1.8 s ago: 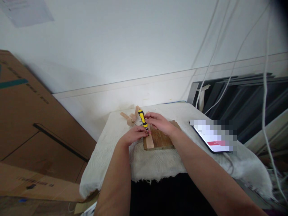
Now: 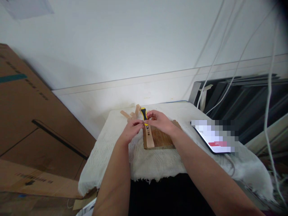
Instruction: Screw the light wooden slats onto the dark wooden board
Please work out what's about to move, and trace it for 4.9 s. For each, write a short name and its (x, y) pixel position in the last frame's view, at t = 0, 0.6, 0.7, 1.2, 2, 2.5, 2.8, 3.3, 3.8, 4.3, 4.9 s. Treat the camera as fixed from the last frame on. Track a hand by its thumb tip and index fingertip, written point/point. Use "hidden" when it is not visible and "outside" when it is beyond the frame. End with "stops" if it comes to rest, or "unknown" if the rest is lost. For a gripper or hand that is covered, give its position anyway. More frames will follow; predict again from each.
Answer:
left hand: (144, 126)/(145, 127) (145, 120)/(145, 119) (145, 120)/(144, 119) (146, 122)/(145, 119) (147, 121)/(146, 117) (147, 121)/(146, 118) (149, 122)/(146, 119) (149, 123)/(146, 118) (145, 119)/(145, 117) (149, 123)/(148, 120) (149, 122)/(146, 117)
right hand: (145, 122)/(146, 118) (146, 118)/(147, 116) (146, 119)/(147, 116) (148, 119)/(148, 117) (151, 116)/(147, 111) (149, 114)/(146, 110) (150, 114)/(147, 110) stops

